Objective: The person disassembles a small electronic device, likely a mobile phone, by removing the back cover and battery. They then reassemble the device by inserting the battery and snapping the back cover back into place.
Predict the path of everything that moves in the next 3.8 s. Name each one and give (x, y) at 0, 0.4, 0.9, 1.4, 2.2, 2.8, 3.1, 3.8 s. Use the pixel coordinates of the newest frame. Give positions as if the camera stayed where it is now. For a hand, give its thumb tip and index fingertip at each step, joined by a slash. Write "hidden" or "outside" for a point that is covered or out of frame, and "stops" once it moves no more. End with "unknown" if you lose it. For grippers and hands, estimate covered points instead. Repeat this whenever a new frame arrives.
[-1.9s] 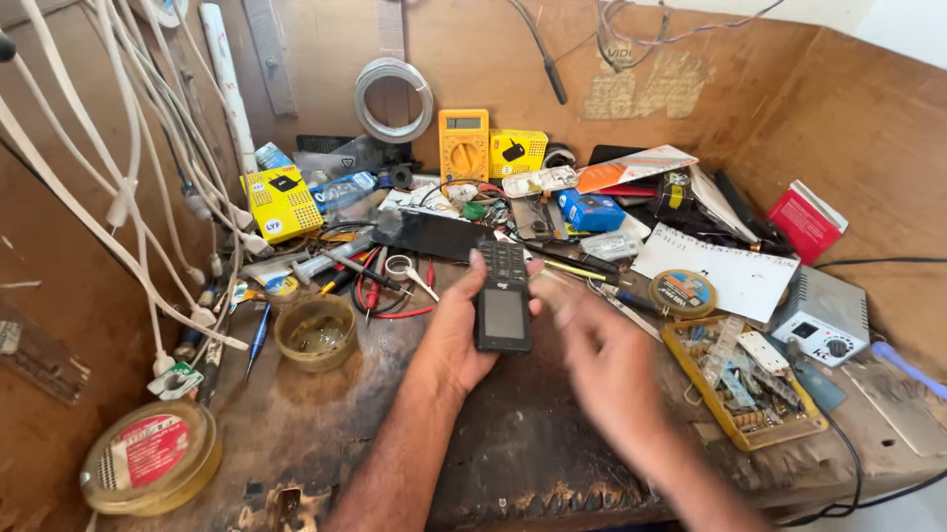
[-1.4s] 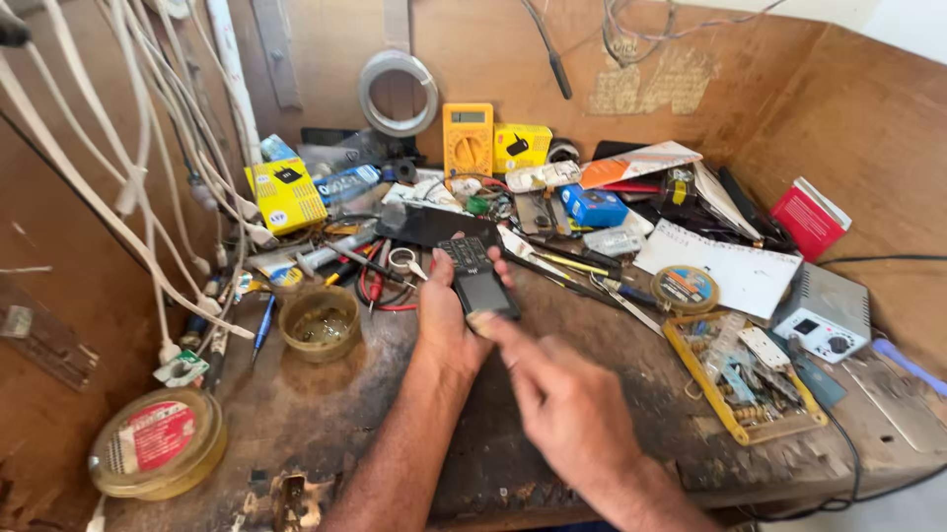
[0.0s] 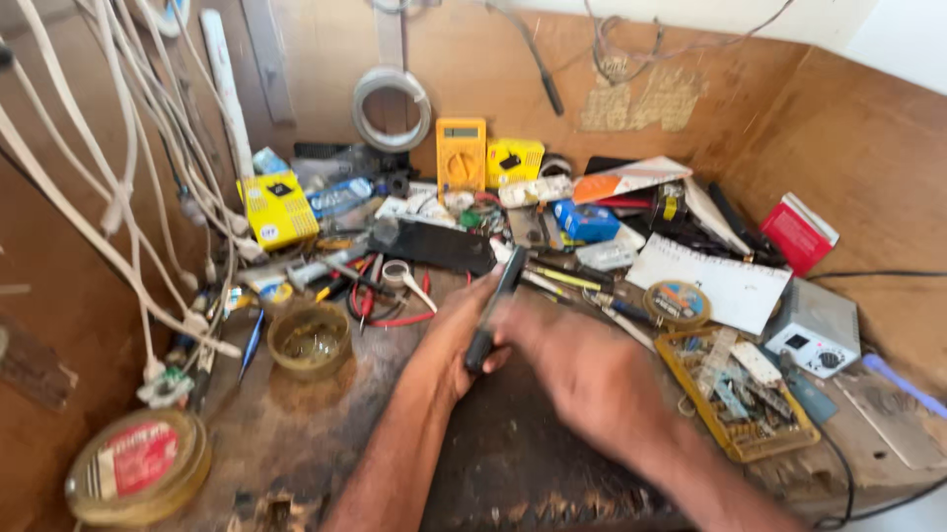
black keypad mobile phone: (494, 309) (486, 303) (507, 298) (510, 314) (516, 318) (501, 294) (482, 296) (485, 295)
small cleaning toothbrush: hidden hidden (580, 273) (507, 256) (502, 259) (556, 350) (503, 333) (496, 326)
left hand: (498, 268)/(513, 284) (486, 260)/(504, 281) (493, 246)/(529, 264) (485, 261)/(508, 250) (498, 272)/(514, 257) (460, 253)/(487, 229) (439, 258)/(465, 232) (442, 256)/(465, 230)
right hand: (546, 342)/(516, 315) (555, 298)/(540, 287) (581, 290)/(579, 253) (525, 281)/(509, 243) (525, 281)/(512, 245) (567, 356)/(556, 324) (527, 367)/(507, 327) (512, 352)/(492, 314)

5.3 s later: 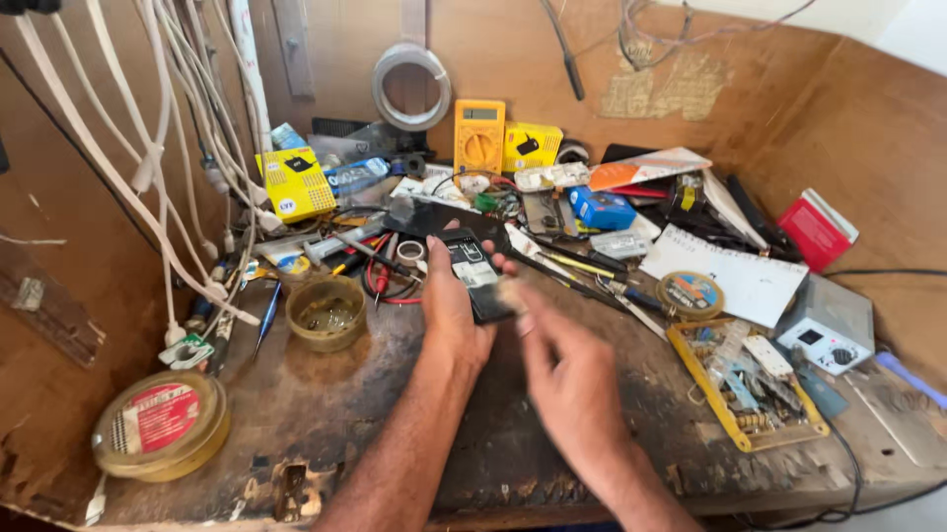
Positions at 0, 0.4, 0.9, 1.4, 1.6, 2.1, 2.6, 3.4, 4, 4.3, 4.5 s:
black keypad mobile phone: (473, 275) (479, 274) (485, 272) (483, 275) (483, 274) (496, 278) (510, 285) (503, 292) (527, 297) stops
small cleaning toothbrush: (512, 296) (516, 292) (492, 309) (518, 296) (513, 289) (491, 322) (481, 330) (581, 254) (529, 272) stops
left hand: (428, 241)/(456, 222) (435, 233)/(458, 208) (439, 230)/(466, 207) (437, 232)/(461, 207) (436, 233)/(459, 208) (475, 239)/(501, 226) (497, 247)/(529, 232) (489, 234)/(528, 245) (503, 251)/(525, 238) (497, 258)/(515, 240) (495, 259)/(513, 245)
right hand: (524, 319)/(516, 282) (529, 311)/(520, 280) (507, 332)/(494, 296) (529, 314)/(521, 280) (527, 310)/(517, 279) (523, 355)/(503, 314) (520, 351)/(485, 317) (585, 267)/(580, 233) (552, 300)/(536, 272) (552, 298)/(537, 268) (558, 306)/(537, 267)

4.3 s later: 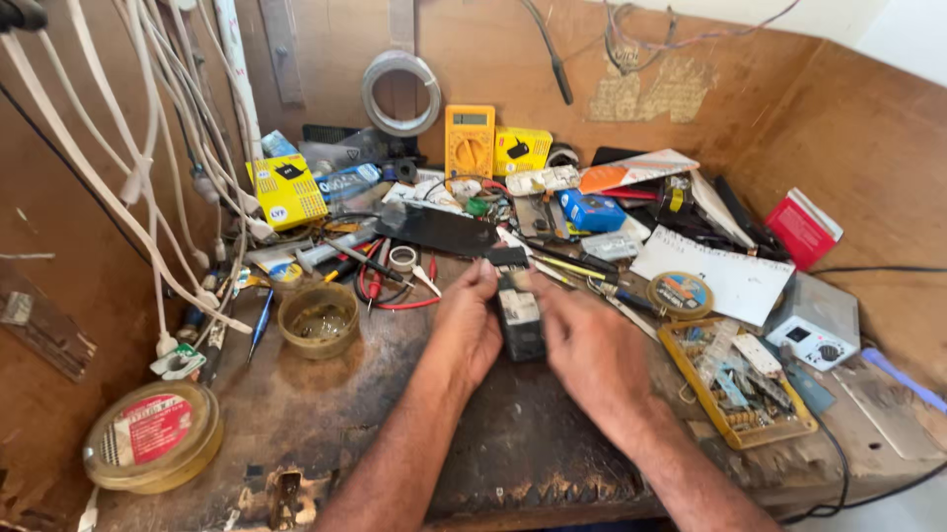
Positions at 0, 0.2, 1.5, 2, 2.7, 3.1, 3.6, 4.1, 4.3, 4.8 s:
black keypad mobile phone: (518, 304) (518, 304) (527, 314) (529, 319) (508, 289) (553, 285) (545, 280) (538, 281) (535, 280) (515, 283)
small cleaning toothbrush: (519, 281) (522, 280) (589, 249) (580, 267) (586, 308) (610, 285) (608, 277) (606, 278) (626, 276) (591, 309)
left hand: (489, 268)/(507, 249) (488, 269)/(505, 255) (504, 274)/(513, 265) (518, 291)/(515, 259) (484, 268)/(468, 243) (493, 248)/(540, 266) (546, 313)/(542, 275) (544, 303)/(536, 276) (542, 301)/(529, 268) (524, 299)/(497, 257)
right hand: (544, 307)/(529, 277) (551, 315)/(528, 277) (598, 272)/(591, 242) (578, 275)/(575, 257) (575, 315)/(570, 317) (590, 298)/(596, 268) (578, 281)/(574, 280) (572, 285)/(567, 281) (599, 272)/(604, 266) (591, 310)/(625, 273)

